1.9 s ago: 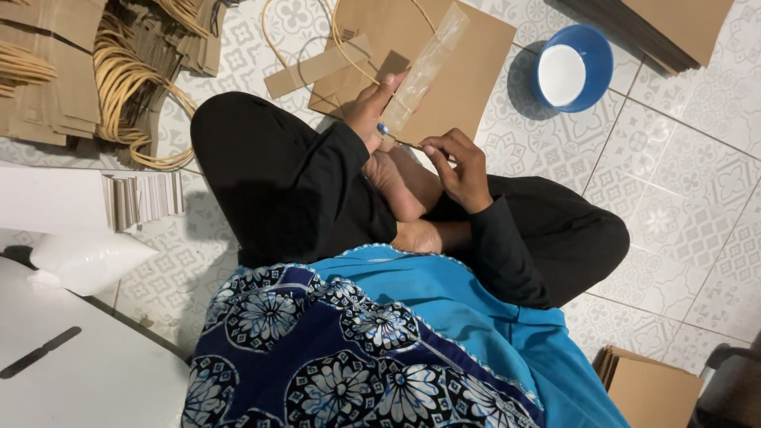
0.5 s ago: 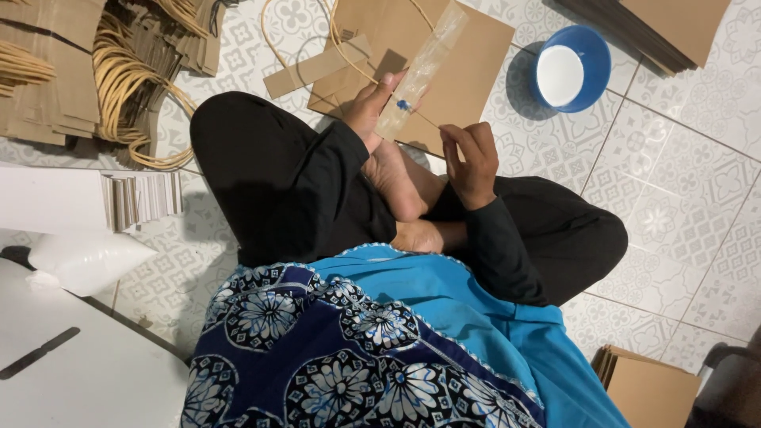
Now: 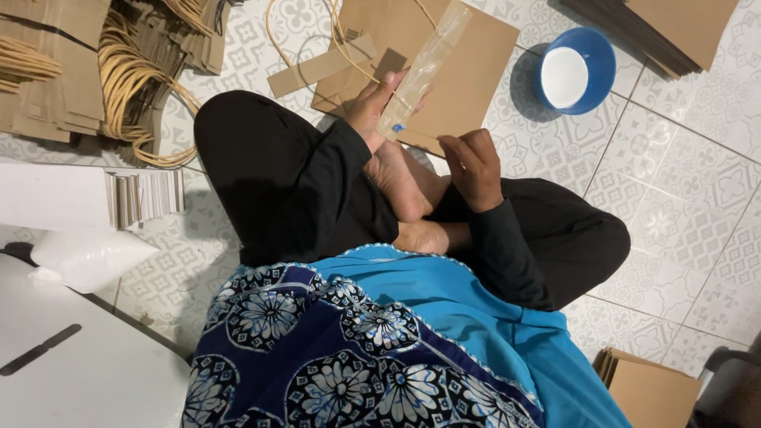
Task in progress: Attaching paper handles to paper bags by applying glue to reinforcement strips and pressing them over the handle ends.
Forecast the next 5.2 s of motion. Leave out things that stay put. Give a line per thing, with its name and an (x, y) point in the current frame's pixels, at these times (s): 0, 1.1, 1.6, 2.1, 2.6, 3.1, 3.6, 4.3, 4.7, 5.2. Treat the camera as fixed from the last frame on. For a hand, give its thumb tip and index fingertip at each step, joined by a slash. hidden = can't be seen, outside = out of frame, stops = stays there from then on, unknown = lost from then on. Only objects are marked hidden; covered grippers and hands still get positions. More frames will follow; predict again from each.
glue stick applicator with blue tip: (419, 134) (432, 123) (568, 90) (589, 100) stops
twisted paper handle with brown strip: (421, 69) (423, 71) (435, 79) (507, 154) (639, 142) (576, 88) (615, 153) (631, 152) (678, 140) (657, 137)
flat brown paper bag: (419, 69) (419, 69) (419, 69) (419, 69) (419, 69) (419, 69) (419, 69) (419, 69) (400, 62) (396, 62)
left hand: (388, 77)/(416, 70) (392, 79)/(417, 72) (403, 82)/(427, 80) (467, 137)/(501, 154) (459, 131)/(464, 126) (481, 37)/(492, 28) (498, 57)/(506, 47) (454, 37)/(453, 80) (473, 111)/(469, 58) (463, 107)/(459, 51)
right hand: (445, 144)/(442, 137) (457, 140)/(454, 132) (575, 102)/(578, 104) (522, 119)/(535, 92) (648, 103)/(647, 99) (617, 94)/(624, 84) (561, 121)/(549, 119) (590, 113)/(579, 108) (638, 107)/(640, 92) (627, 107)/(635, 101)

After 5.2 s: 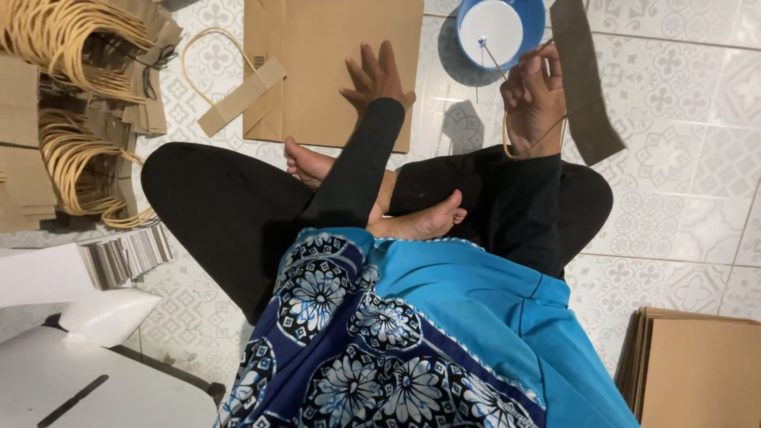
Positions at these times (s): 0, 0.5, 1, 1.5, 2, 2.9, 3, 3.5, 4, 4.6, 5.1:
twisted paper handle with brown strip: (579, 83) (576, 85) (573, 79) (571, 81) (421, 123) (384, 107) (384, 108) (395, 113) stops
flat brown paper bag: (332, 71) (336, 68) (337, 71) (323, 75) (310, 76) (308, 89) stops
left hand: (409, 95)/(385, 42) (427, 58)/(397, 10) (415, 65)/(429, 26) (394, 101)/(409, 55) (365, 77)/(370, 70) (363, 98)/(369, 82) (366, 98)/(371, 83) (372, 101)/(377, 87) (372, 103)/(376, 90) (379, 102)/(379, 88) (379, 101)/(380, 86)
right hand: (536, 61)/(545, 51) (540, 66)/(543, 59) (536, 66)/(542, 55) (534, 69)/(541, 57) (443, 106)/(440, 101) (430, 77)/(424, 74) (429, 78)/(424, 75) (421, 89)/(413, 86) stops

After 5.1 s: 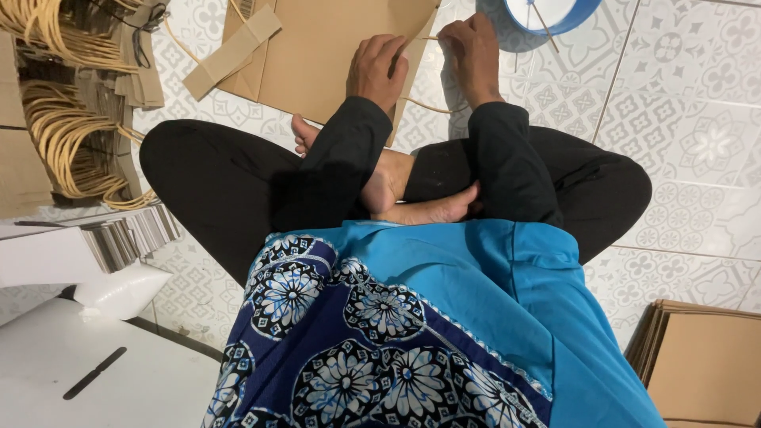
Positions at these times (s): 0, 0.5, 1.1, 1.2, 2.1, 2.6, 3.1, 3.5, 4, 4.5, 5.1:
left hand: (402, 57)/(404, 39) (402, 57)/(405, 39) (401, 58)/(405, 40) (402, 58)/(404, 40) (405, 58)/(403, 40) (409, 58)/(406, 37) (408, 56)/(405, 36) (415, 61)/(410, 35) (408, 58)/(418, 20) (410, 57)/(423, 19) (418, 57)/(425, 21)
right hand: (450, 39)/(443, 36) (450, 41)/(442, 37) (452, 40)/(443, 37) (451, 40)/(443, 38) (454, 47)/(443, 33) (430, 108)/(431, 102) (429, 109)/(426, 100) (431, 109)/(427, 99) (428, 115)/(426, 103) (440, 72)/(442, 70) (467, 64)/(462, 50)

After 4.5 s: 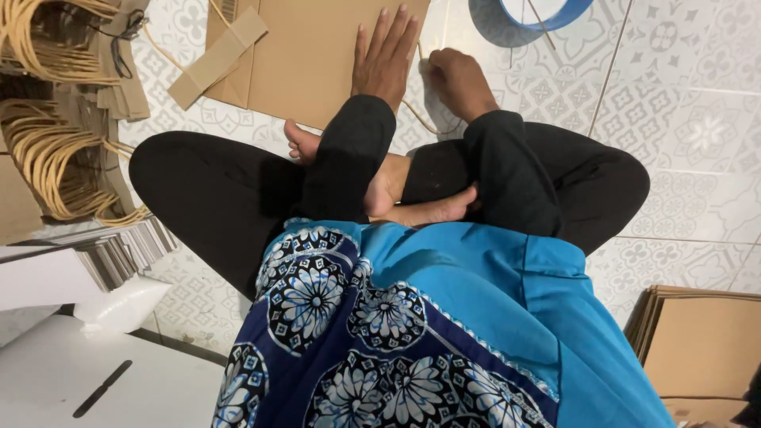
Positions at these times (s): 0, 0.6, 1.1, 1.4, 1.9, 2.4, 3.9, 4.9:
twisted paper handle with brown strip: (419, 78) (425, 77) (431, 74) stops
right hand: (432, 74)/(435, 71) (461, 64)/(455, 51) (433, 97)/(436, 95) (440, 108)/(442, 102) (433, 118)/(436, 110) (426, 117)/(435, 111) (417, 113)/(434, 111) (417, 114)/(434, 110)

